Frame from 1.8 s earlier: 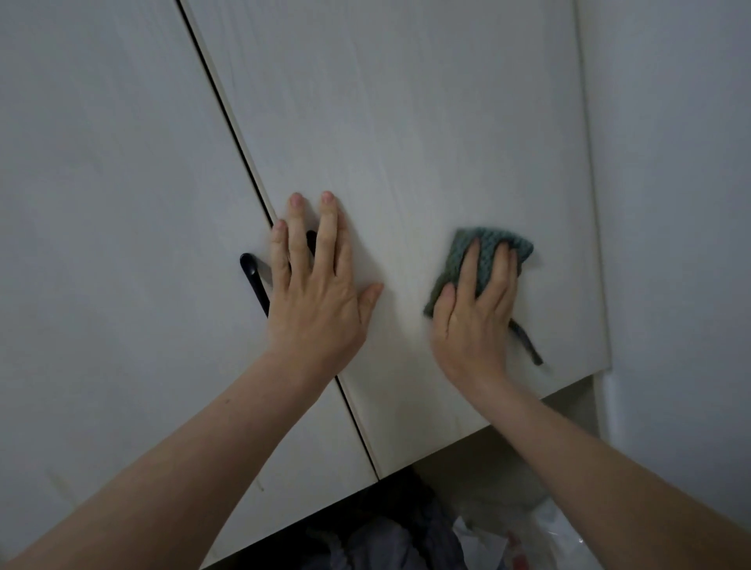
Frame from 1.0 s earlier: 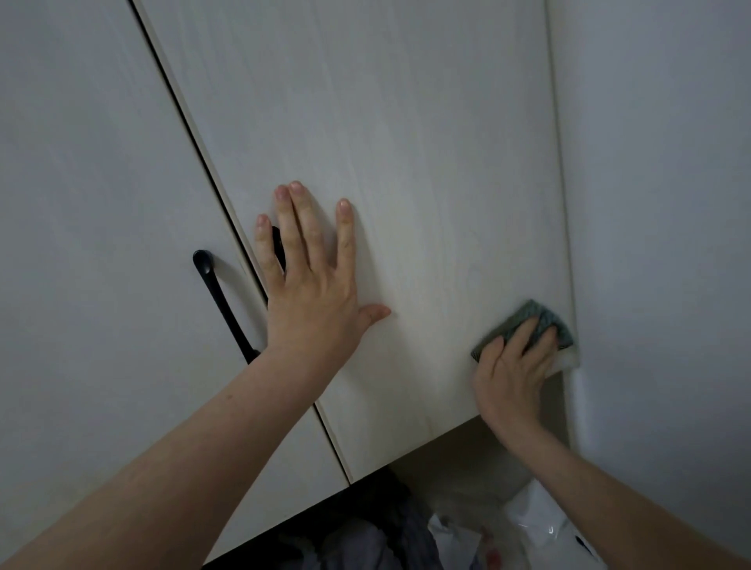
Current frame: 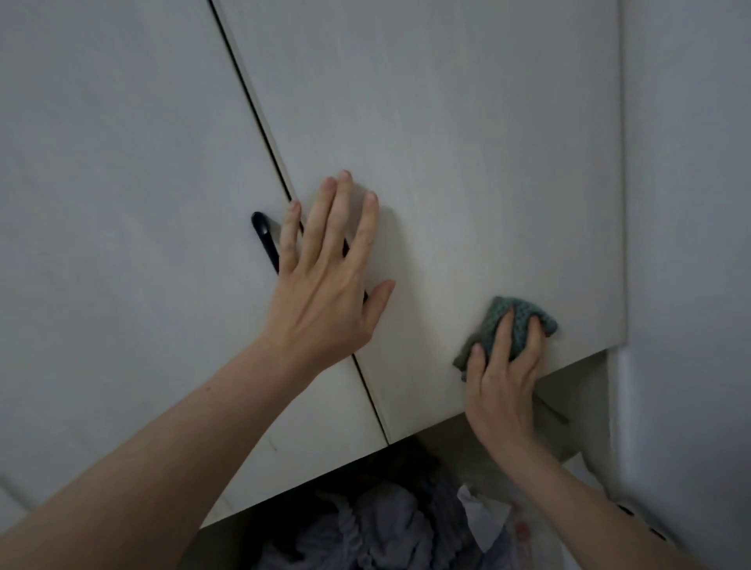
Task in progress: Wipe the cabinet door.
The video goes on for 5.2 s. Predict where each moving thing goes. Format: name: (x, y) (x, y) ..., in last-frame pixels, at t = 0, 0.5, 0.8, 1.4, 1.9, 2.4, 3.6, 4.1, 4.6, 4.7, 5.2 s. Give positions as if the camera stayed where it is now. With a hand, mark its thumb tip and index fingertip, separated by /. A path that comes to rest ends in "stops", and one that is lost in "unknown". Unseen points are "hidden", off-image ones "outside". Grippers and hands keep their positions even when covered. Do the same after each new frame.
teal knitted cleaning cloth: (505, 336) (351, 153) (167, 261) (38, 295) (53, 361) (96, 495) (181, 379) (205, 372) (281, 391) (300, 387) (264, 415)
left hand: (387, 276)/(363, 192) (185, 262)/(116, 172) outside (25, 436)/outside outside outside (53, 406)/outside (52, 402)/outside (72, 403)/outside (117, 409)/(2, 343) (145, 419)/(31, 339)
right hand: (481, 344)/(509, 313) (344, 175)/(378, 117) (135, 283)/(149, 221) (18, 326)/outside (40, 392)/(14, 333) (97, 526)/(53, 494) (168, 404)/(155, 351) (184, 399)/(181, 340) (259, 420)/(273, 360) (271, 409)/(301, 352) (235, 441)/(249, 382)

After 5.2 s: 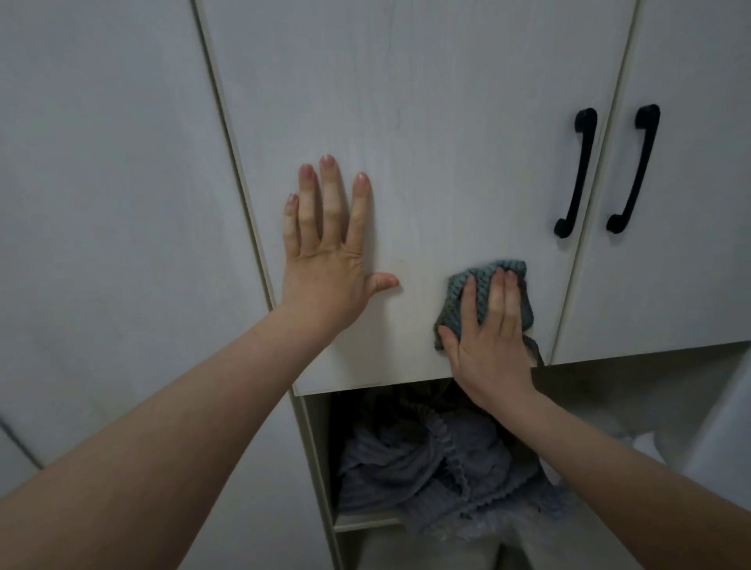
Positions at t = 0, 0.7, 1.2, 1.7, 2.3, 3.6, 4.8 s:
teal knitted cleaning cloth: (483, 304) (237, 126) (119, 205) (103, 309) (97, 330) (73, 355) (122, 381)
left hand: (400, 276)/(355, 173) (63, 221)/outside outside outside outside outside outside
right hand: (444, 320)/(476, 273) (207, 154)/(203, 80) (110, 242)/(73, 178) (99, 349)/(58, 303) (91, 363)/(53, 318) (42, 384)/(65, 334) (94, 404)/(111, 356)

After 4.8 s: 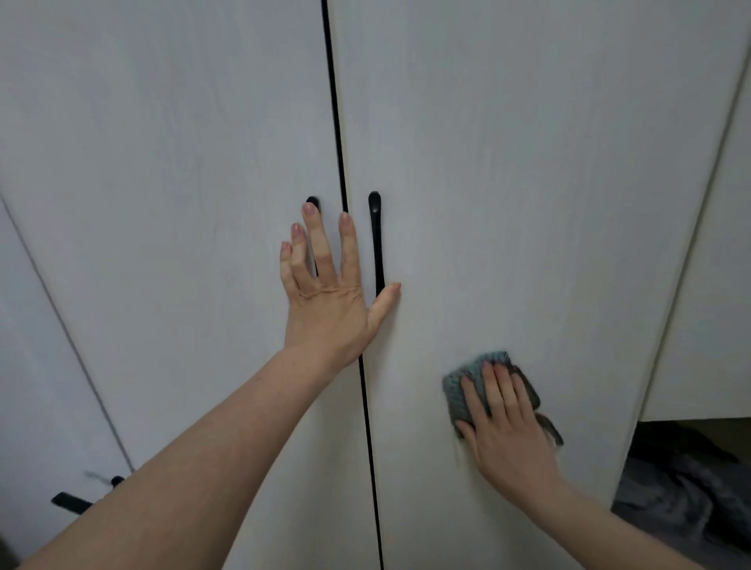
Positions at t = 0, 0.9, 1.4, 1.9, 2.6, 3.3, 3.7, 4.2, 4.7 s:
teal knitted cleaning cloth: (488, 393) (616, 333) (485, 380) (338, 386) (229, 239) (173, 250) (163, 261) (210, 405) (220, 370)
left hand: (394, 282)/(339, 217) (446, 349)/(436, 267) (452, 346)/(437, 268) (273, 335)/(245, 268) (102, 278)/(43, 253) (114, 280)/(43, 250) (101, 335)/(87, 318) (112, 342)/(110, 328) (114, 343)/(111, 329)
right hand: (459, 413)/(469, 368) (576, 352)/(618, 305) (465, 402)/(466, 362) (355, 406)/(322, 374) (199, 267)/(202, 210) (153, 276)/(144, 225) (153, 287)/(136, 237) (206, 431)/(180, 394) (208, 392)/(196, 348)

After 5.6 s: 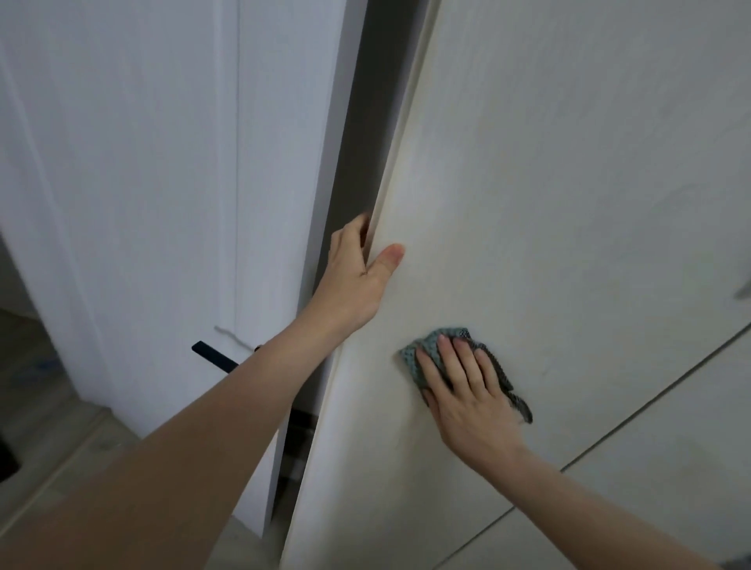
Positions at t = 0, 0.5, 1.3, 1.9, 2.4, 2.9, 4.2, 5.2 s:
teal knitted cleaning cloth: (451, 365) (409, 350) (462, 427) (491, 431) (549, 346) (544, 382) outside (628, 411)
left hand: (407, 237)/(371, 211) (366, 297)/(361, 287) (430, 316)/(357, 275) (419, 314)/(356, 280) (422, 316)/(354, 279) (420, 316)/(349, 279) (676, 407)/(682, 336) (468, 373)/(475, 321)
right hand: (434, 387)/(425, 345) (388, 370)/(382, 333) (471, 448)/(449, 417) (476, 447)/(481, 412) (499, 353)/(538, 315) (537, 402)/(548, 365) outside (587, 411)/(625, 381)

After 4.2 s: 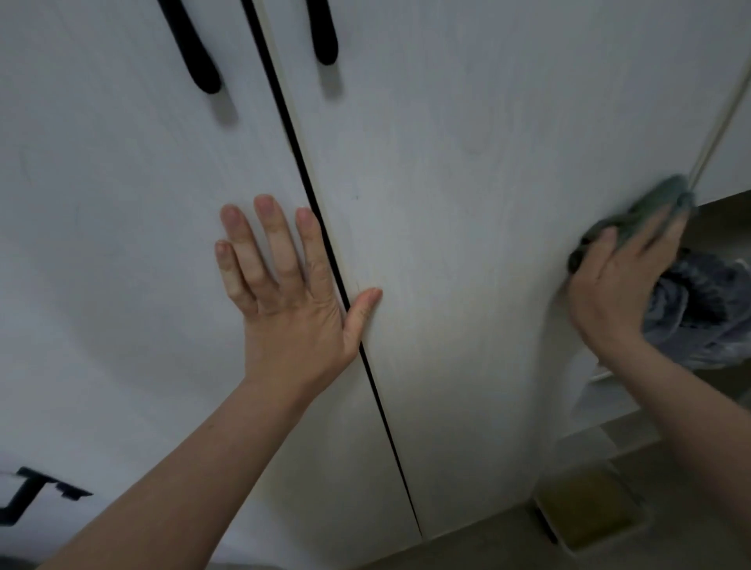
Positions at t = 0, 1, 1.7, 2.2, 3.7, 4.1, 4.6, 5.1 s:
teal knitted cleaning cloth: (631, 226) (331, 316) (259, 377) (286, 448) (234, 473) (253, 459) (309, 408) (384, 387)
left hand: (376, 278)/(292, 204) (152, 386)/(56, 342) (146, 417)/(56, 393) (138, 446)/(40, 438) (76, 493)/(96, 463) (75, 502)/(85, 455) (126, 474)/(60, 467) (347, 401)/(343, 361)
right hand: (612, 227)/(670, 209) (303, 340)/(305, 286) (226, 399)/(212, 357) (263, 464)/(250, 438) (239, 485)/(207, 476) (244, 470)/(221, 458) (288, 423)/(279, 393) (356, 405)/(352, 373)

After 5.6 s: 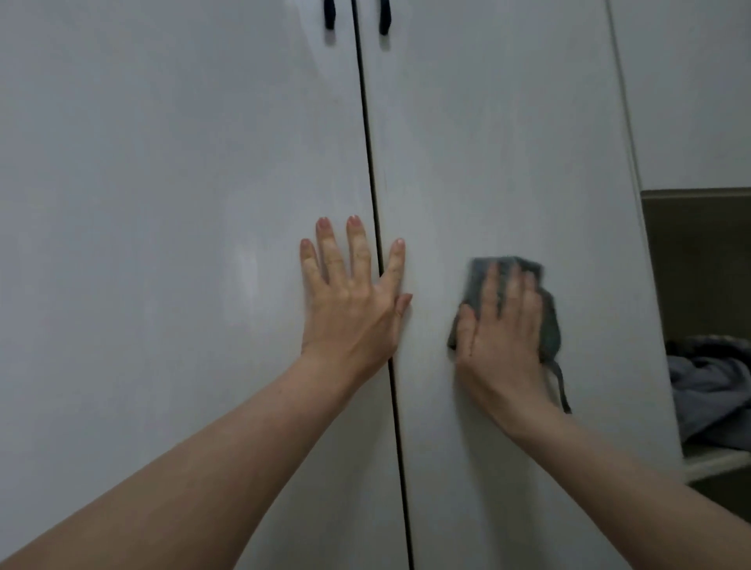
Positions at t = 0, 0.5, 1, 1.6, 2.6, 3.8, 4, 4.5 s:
teal knitted cleaning cloth: (505, 309) (585, 325) (618, 382) (362, 391) outside outside outside outside
left hand: (406, 288)/(392, 234) (403, 287)/(388, 237) (399, 292)/(391, 236) (141, 400)/outside (21, 543)/outside (21, 542)/outside stops
right hand: (467, 307)/(495, 264) (559, 317)/(584, 291) (594, 370)/(630, 350) (323, 416)/(323, 360) outside outside outside outside

